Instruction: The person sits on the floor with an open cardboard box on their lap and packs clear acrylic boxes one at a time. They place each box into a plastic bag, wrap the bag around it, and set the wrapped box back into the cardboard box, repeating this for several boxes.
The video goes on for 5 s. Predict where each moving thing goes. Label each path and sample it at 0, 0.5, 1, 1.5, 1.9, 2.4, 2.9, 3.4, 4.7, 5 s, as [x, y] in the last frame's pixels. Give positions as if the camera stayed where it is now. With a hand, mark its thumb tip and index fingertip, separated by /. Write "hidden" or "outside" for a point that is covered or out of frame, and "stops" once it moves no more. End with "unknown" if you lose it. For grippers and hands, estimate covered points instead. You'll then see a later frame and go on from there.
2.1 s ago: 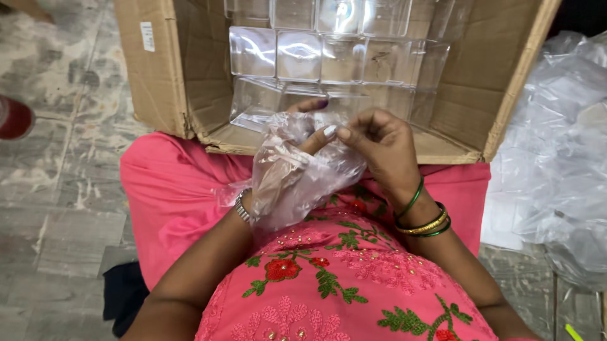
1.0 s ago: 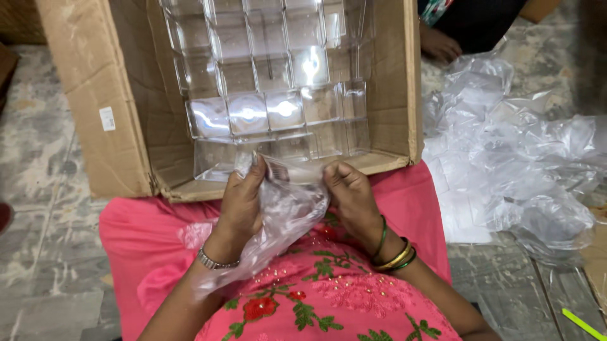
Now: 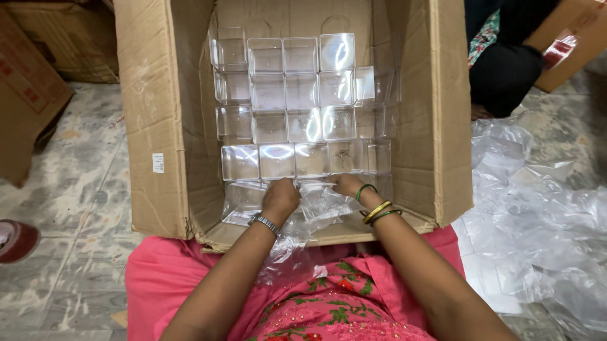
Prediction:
clear plastic bag: [315, 207] [339, 202] [407, 263] [518, 224] [508, 200] hidden hidden hidden hidden hidden
clear plastic bag: hidden hidden [306, 285] [271, 265] [241, 251] [262, 246] [299, 246] [302, 274] [310, 183] [361, 225]
clear acrylic box: [318, 194] [340, 180] [391, 257] [522, 229] [508, 205] hidden hidden hidden hidden hidden
clear acrylic box: hidden hidden hidden hidden hidden hidden hidden [303, 201] [319, 172] [357, 200]
left hand: [295, 191]/[293, 188] [305, 162]/[312, 179] [343, 202]/[341, 202] [292, 184]/[276, 177] [238, 195]/[228, 179] [269, 170]/[264, 165] [280, 187]/[288, 176] [287, 221]/[296, 230] [294, 159]/[288, 163] [323, 185]/[325, 194]
right hand: [323, 187]/[316, 179] [365, 166]/[366, 143] [387, 245]/[370, 219] [549, 232]/[548, 232] [484, 210]/[508, 212] [460, 183]/[459, 181] [328, 197]/[330, 181] [327, 222]/[326, 229] [340, 169]/[336, 149] [367, 181]/[362, 159]

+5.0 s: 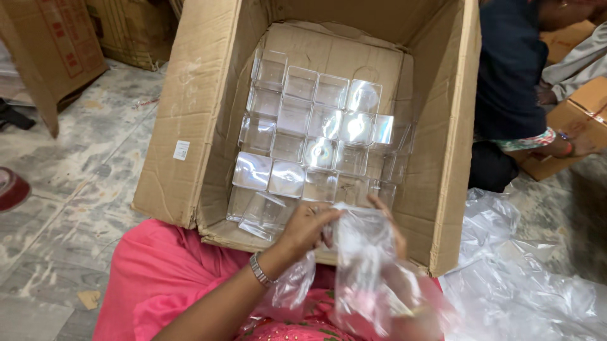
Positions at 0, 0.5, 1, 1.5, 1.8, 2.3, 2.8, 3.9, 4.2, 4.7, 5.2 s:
clear plastic bag: [365, 260] [373, 286] [391, 314] [495, 285] hidden hidden hidden hidden hidden hidden hidden
clear plastic bag: [294, 282] [287, 302] [262, 278] [227, 259] [233, 230] [305, 229] [292, 233] [298, 249] [306, 248] [306, 215] [277, 221]
clear acrylic box: [365, 235] [374, 276] [394, 314] [496, 291] hidden hidden hidden hidden hidden hidden hidden
clear acrylic box: [266, 214] [266, 214] [266, 214] [266, 214] [266, 214] [266, 214] [266, 214] [266, 214] [266, 214] [273, 215] [278, 216]
left hand: [336, 214]/[337, 223] [354, 238]/[355, 245] [361, 258]/[354, 260] [325, 221]/[326, 208] [311, 209]/[314, 198] [287, 193]/[327, 185] [288, 219]/[292, 192] [290, 230]/[287, 222] [297, 233]/[302, 228] [271, 212]/[267, 218] [261, 207]/[259, 210]
right hand: [377, 220]/[375, 198] [387, 266]/[351, 239] [420, 272]/[388, 244] [517, 288]/[533, 300] [525, 249]/[534, 267] [395, 231]/[390, 228] [325, 221]/[325, 209] [326, 231]/[319, 235] [340, 229]/[333, 236] [352, 207]/[352, 197] [290, 210]/[287, 197]

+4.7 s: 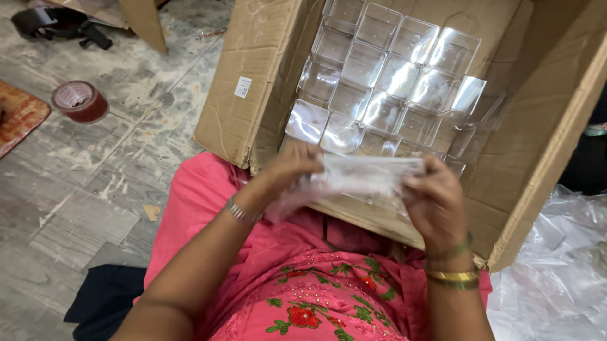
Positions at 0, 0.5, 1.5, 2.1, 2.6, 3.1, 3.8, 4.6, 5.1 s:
clear plastic bag: [360, 177] [324, 177] [368, 198] [540, 264] [579, 292] hidden hidden hidden hidden
clear plastic bag: hidden [234, 186] [260, 195] [260, 204] [260, 207] [301, 214] [305, 78] [306, 88] [280, 153]
clear acrylic box: [320, 169] [326, 172] [388, 193] [536, 275] [579, 299] hidden hidden hidden hidden
row of clear acrylic boxes: [414, 41] [414, 41] [414, 41] [414, 41] [414, 41] [414, 41] [410, 44] [405, 75] [366, 185]
left hand: [323, 167]/[318, 172] [311, 160]/[308, 162] [364, 161]/[363, 169] [354, 178]/[351, 174] [348, 205]/[333, 201] [343, 199]/[337, 193] [334, 14]/[323, 20] [318, 58]/[308, 42] [307, 161]/[297, 157]
right hand: [415, 178]/[418, 167] [339, 168]/[338, 155] [424, 183]/[403, 170] [574, 276]/[571, 272] [591, 307]/[588, 331] outside [426, 69]/[492, 41] [462, 124]/[522, 96] [428, 216]/[453, 195]

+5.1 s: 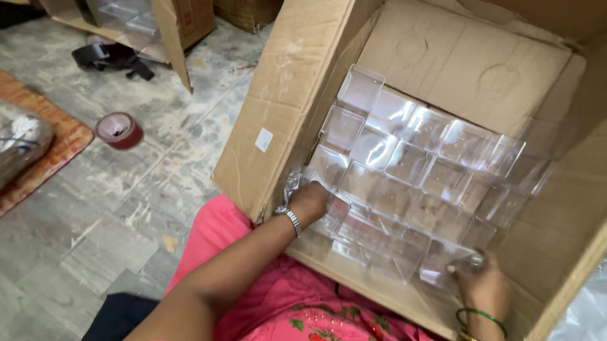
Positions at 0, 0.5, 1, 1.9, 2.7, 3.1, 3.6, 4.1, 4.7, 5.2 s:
clear plastic bag: [299, 189] [346, 218] [397, 280] [401, 305] [337, 337] [388, 240] [412, 238] [405, 339] outside outside
clear acrylic box: hidden hidden hidden hidden [393, 279] [379, 248] [404, 262] outside outside outside
row of clear acrylic boxes: [384, 242] [366, 263] stops
left hand: [325, 200]/[316, 194] [384, 226]/[406, 201] [403, 256]/[411, 236] [401, 296]/[381, 302] [335, 263]/[327, 261] [360, 224]/[359, 220] [386, 232]/[381, 243] [394, 269]/[385, 281] [413, 292]/[401, 274] [406, 294]/[391, 281]
right hand: [451, 273]/[481, 254] [397, 255]/[424, 231] [433, 288]/[436, 273] [474, 331]/[461, 325] outside [414, 253]/[416, 240] [444, 262]/[448, 249] outside/[412, 302] outside outside

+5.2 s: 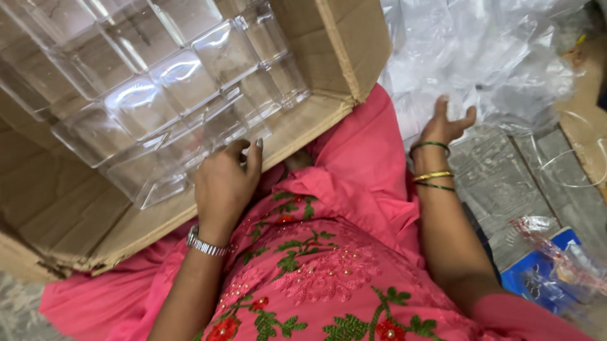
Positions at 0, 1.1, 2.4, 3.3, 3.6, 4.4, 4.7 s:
bunch of white plastic bags: [417, 114] [429, 82] [435, 133] [434, 121] [425, 122] [422, 123] [431, 130]
stack of white plastic bags: hidden [428, 85] [425, 112] [424, 107] [415, 102] [416, 105] [424, 112]
right hand: [447, 99]/[470, 106] [401, 105]/[432, 93] [425, 140]/[438, 146] [449, 132]/[452, 131] [432, 138]/[429, 135] [427, 142]/[435, 137] [439, 149]/[454, 139]

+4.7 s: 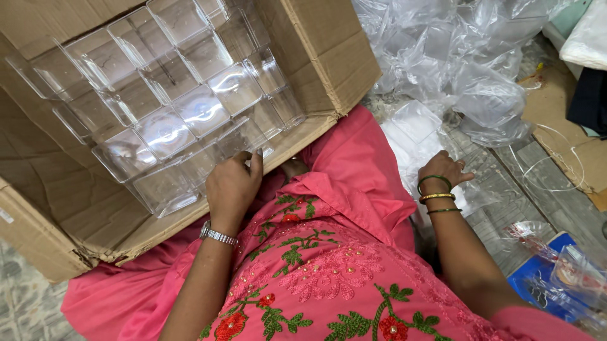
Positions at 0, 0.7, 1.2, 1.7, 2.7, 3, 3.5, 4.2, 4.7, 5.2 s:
bunch of white plastic bags: [417, 147] [411, 143] [395, 144] [419, 135] [497, 158] [597, 134] [411, 136] [330, 136] [280, 165] [303, 178]
stack of white plastic bags: [414, 135] [409, 140] [395, 140] [414, 127] [450, 87] [422, 114] [453, 185] stops
left hand: [258, 151]/[250, 162] [257, 152]/[251, 159] [257, 153]/[250, 163] [254, 155]/[248, 155] [445, 141]/[467, 128] [416, 170]/[435, 133] [369, 125]/[367, 104] [304, 144]/[301, 112] [259, 165]/[232, 126] [267, 178]/[262, 140]
right hand: [432, 168]/[444, 159] [413, 155]/[430, 146] [383, 171]/[388, 167] [427, 156]/[440, 149] [535, 181]/[571, 184] outside [463, 105]/[469, 91] [337, 121]/[371, 81] [339, 148]/[357, 104] [321, 165]/[324, 141]

